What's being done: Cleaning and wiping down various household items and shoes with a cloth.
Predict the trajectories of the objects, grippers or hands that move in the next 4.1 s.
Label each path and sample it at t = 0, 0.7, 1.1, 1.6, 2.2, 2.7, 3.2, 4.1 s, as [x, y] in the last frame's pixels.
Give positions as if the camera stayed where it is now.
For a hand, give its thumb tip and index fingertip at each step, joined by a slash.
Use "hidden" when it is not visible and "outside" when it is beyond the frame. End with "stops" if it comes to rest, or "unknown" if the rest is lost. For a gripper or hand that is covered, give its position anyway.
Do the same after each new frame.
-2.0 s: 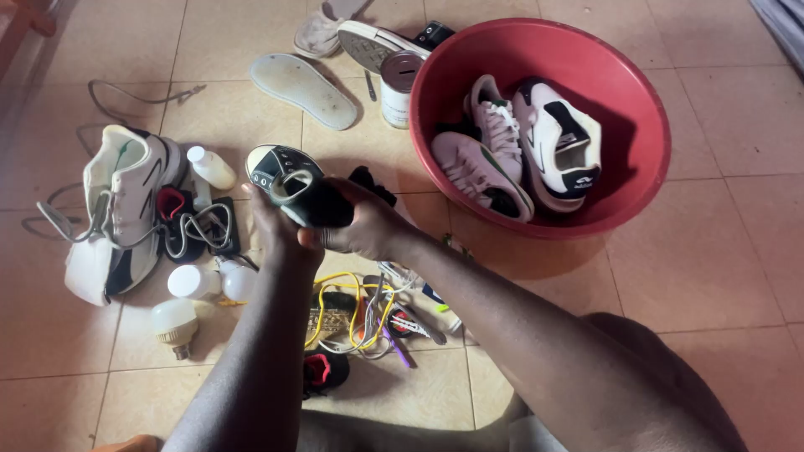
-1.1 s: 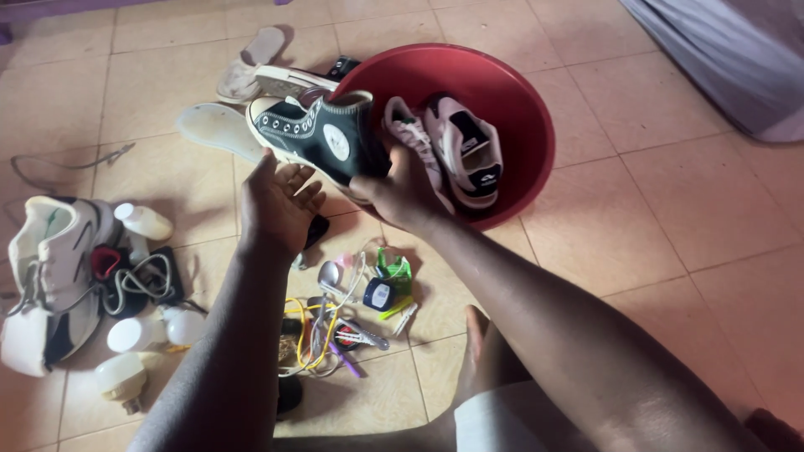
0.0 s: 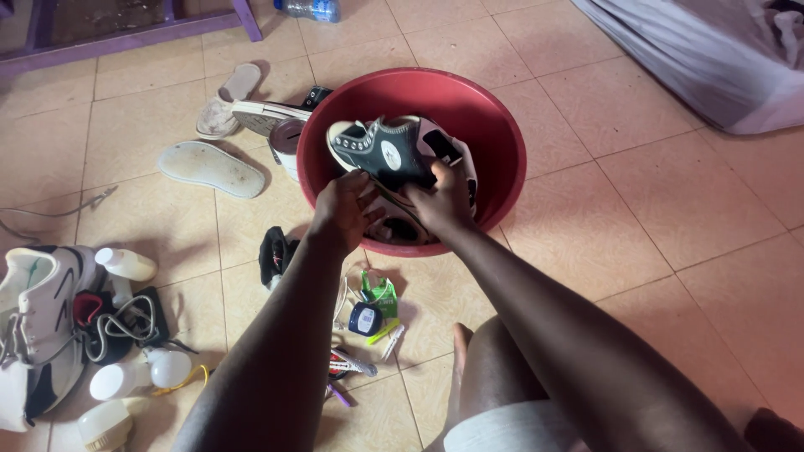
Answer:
black high-top canvas sneaker: [379, 151] [381, 161] [376, 161] [381, 160] [390, 172] [388, 165] [383, 173] [342, 167]
grey cord: [128, 323] [128, 323] [128, 323] [128, 323] [128, 323] [128, 323] [128, 323] [84, 339]
left hand: [364, 175]/[371, 171] [367, 176]/[365, 182] [339, 162]/[348, 163] [217, 205]/[232, 200] [159, 291]/[174, 279] [157, 284]/[164, 277] [145, 286]/[140, 289] [158, 295]/[103, 309]
right hand: [407, 186]/[410, 168] [399, 195]/[407, 173] [402, 198]/[416, 178] [406, 191]/[431, 153] [408, 187]/[427, 154] [410, 180]/[430, 160] [407, 184]/[434, 150] [266, 255]/[257, 228]

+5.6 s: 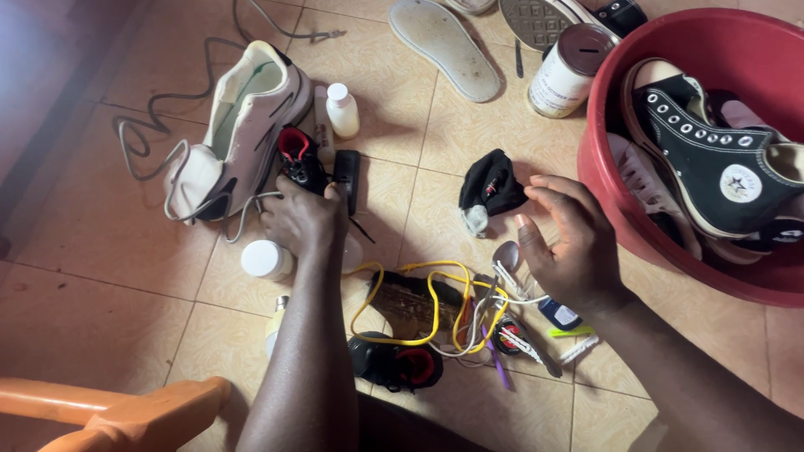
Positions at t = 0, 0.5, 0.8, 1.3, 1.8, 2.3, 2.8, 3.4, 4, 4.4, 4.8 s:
small black shoe with red lining: [300, 163] [320, 158] [335, 151] [416, 155] [446, 186] [447, 174] [460, 165] [468, 167] [471, 161] [471, 173] [468, 169]
left hand: [334, 188]/[281, 184] [321, 184]/[300, 178] [336, 171]/[316, 170] [403, 174]/[397, 151] [424, 186]/[428, 158] [431, 178]/[412, 144] [460, 200]/[423, 134] [461, 199]/[415, 152] [443, 180]/[431, 180] [441, 179]/[439, 164] [436, 177]/[434, 182]
right hand: [522, 218]/[531, 191] [521, 218]/[531, 191] [515, 221]/[523, 192] [516, 213]/[525, 181] [487, 208]/[488, 177] [461, 212]/[492, 183] [477, 206]/[500, 185] [460, 211]/[499, 193] [457, 212]/[496, 194] [495, 183]/[490, 186] [478, 192]/[476, 173]

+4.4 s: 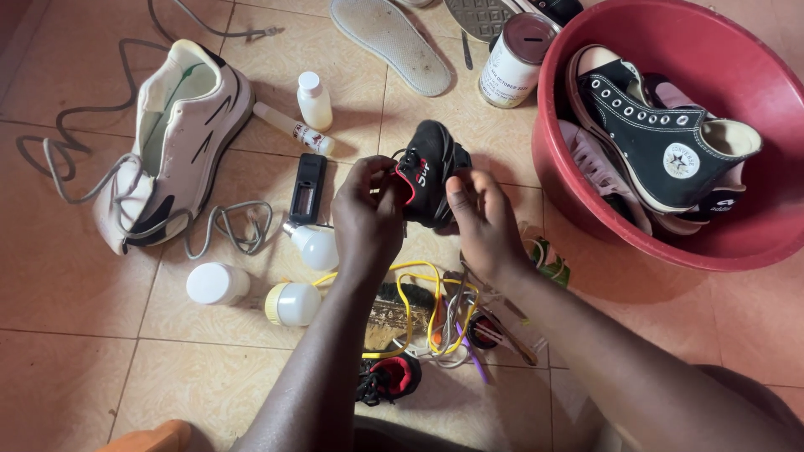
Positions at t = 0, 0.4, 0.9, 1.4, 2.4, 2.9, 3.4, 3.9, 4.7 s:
small black shoe with red lining: [426, 173] [422, 169] [432, 161] [330, 151] [387, 154] [403, 165] [414, 164] [411, 168] [412, 171]
black and white cloth: [461, 161] [461, 161] [461, 161] [461, 161] [430, 203] [456, 190] [412, 222] [497, 154] [460, 181]
left hand: [397, 182]/[394, 166] [391, 179]/[389, 185] [388, 170]/[396, 176] [298, 152]/[325, 158] [375, 174]/[374, 181] [381, 180]/[383, 181] [379, 173]/[403, 178] [381, 172]/[406, 179] [384, 176]/[413, 178]
right hand: [453, 184]/[447, 186] [437, 194]/[432, 173] [441, 191]/[441, 167] [461, 196]/[462, 185] [423, 235]/[425, 200] [465, 200]/[468, 183] [423, 238]/[411, 202] [506, 158]/[504, 145] [467, 193]/[466, 178]

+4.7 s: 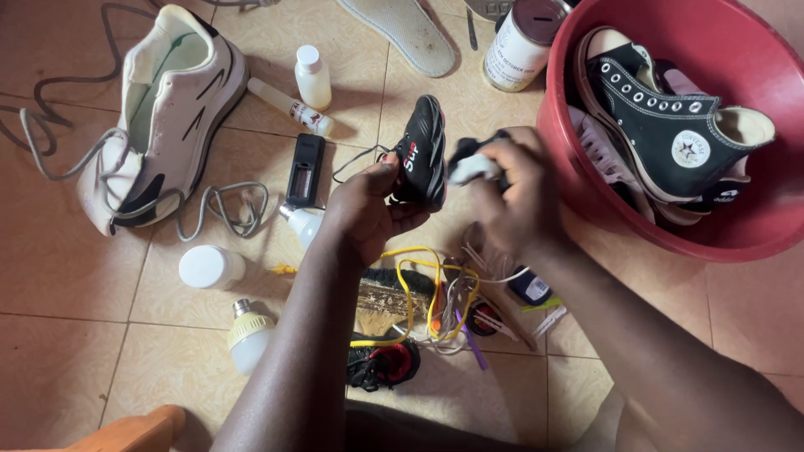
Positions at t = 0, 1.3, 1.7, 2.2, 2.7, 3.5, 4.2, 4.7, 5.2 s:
small black shoe with red lining: [421, 153] [437, 168] [440, 166] [434, 154] [433, 144] [454, 173] [445, 178] [444, 184] [444, 196]
black and white cloth: [477, 163] [493, 164] [482, 168] [440, 206] [421, 219] [515, 146] [511, 157] [483, 187] [478, 182]
left hand: [391, 158]/[421, 161] [412, 166]/[427, 175] [416, 166]/[431, 179] [408, 164]/[420, 177] [384, 139]/[418, 164] [439, 184]/[446, 191] [428, 179]/[441, 188] [430, 180]/[439, 194] [441, 192]/[446, 202]
right hand: [479, 178]/[479, 162] [492, 177]/[485, 152] [484, 177]/[470, 156] [458, 210]/[436, 192] [427, 228]/[415, 210] [516, 161]/[505, 142] [507, 169]/[505, 147] [479, 193]/[470, 168] [480, 192]/[468, 169]

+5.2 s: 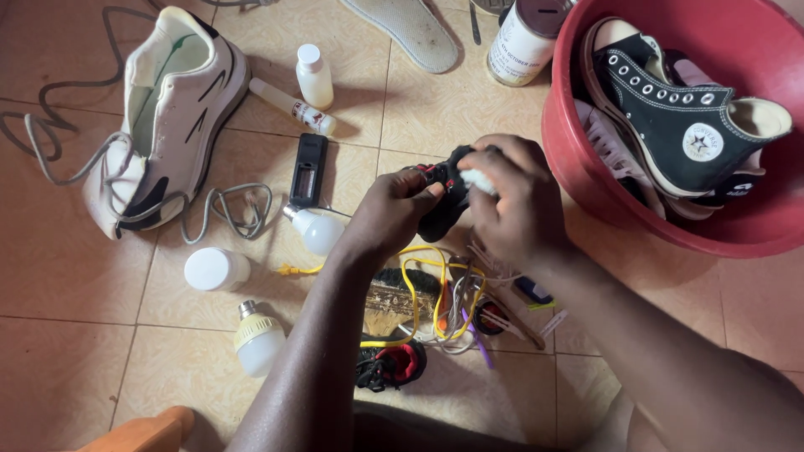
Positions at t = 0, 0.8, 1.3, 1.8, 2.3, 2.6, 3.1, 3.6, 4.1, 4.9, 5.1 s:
small black shoe with red lining: [445, 191] [465, 160] [462, 169] [436, 159] [434, 153] [415, 146] [440, 160] [450, 164] [435, 184] [413, 189] [418, 201]
black and white cloth: [474, 173] [522, 160] [517, 161] [458, 190] [463, 174] [461, 182] [445, 204] [506, 176] [473, 232] [433, 230] [454, 193]
left hand: [441, 187]/[447, 197] [441, 183]/[425, 165] [427, 155]/[445, 169] [408, 159]/[408, 171] [409, 153]/[404, 173] [385, 150]/[389, 157] [410, 160]/[417, 170] [402, 140]/[427, 162] [411, 150]/[425, 170] [376, 144]/[406, 161] [388, 147]/[415, 162]
right hand: [481, 186]/[468, 163] [498, 155]/[510, 127] [488, 162]/[500, 136] [463, 193]/[450, 174] [468, 178]/[451, 150] [463, 197]/[452, 174] [454, 211]/[431, 192] [504, 149]/[497, 140] [463, 176]/[457, 180] [432, 243]/[410, 225] [454, 200]/[437, 184]

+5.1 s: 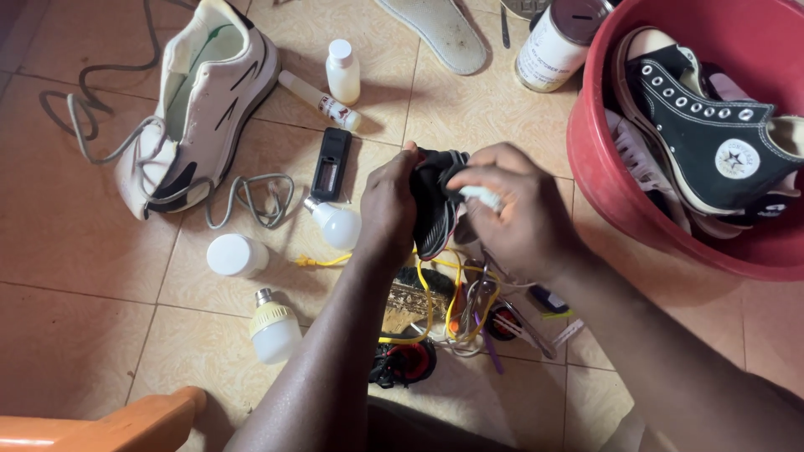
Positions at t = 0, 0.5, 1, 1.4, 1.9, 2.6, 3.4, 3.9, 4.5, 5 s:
small black shoe with red lining: [435, 201] [431, 199] [426, 199] [425, 199] [430, 194] [410, 188] [434, 201] [452, 232] [446, 228] [424, 197]
black and white cloth: [474, 195] [461, 204] [456, 227] [451, 221] [449, 220] [473, 227] [502, 227] [531, 184] [495, 181] [471, 220]
left hand: [407, 146]/[433, 162] [408, 145]/[432, 164] [402, 146]/[421, 171] [398, 145]/[420, 166] [403, 146]/[426, 168] [368, 140]/[395, 164] [396, 140]/[431, 171] [483, 198]/[467, 211] [448, 172]/[452, 204] [401, 145]/[415, 171]
right hand: [473, 202]/[457, 185] [460, 208]/[446, 188] [457, 234]/[443, 220] [450, 232]/[442, 210] [445, 199]/[437, 176] [472, 211]/[464, 199] [480, 195]/[491, 186] [524, 143]/[527, 138] [489, 178]/[487, 146] [475, 224]/[467, 202]

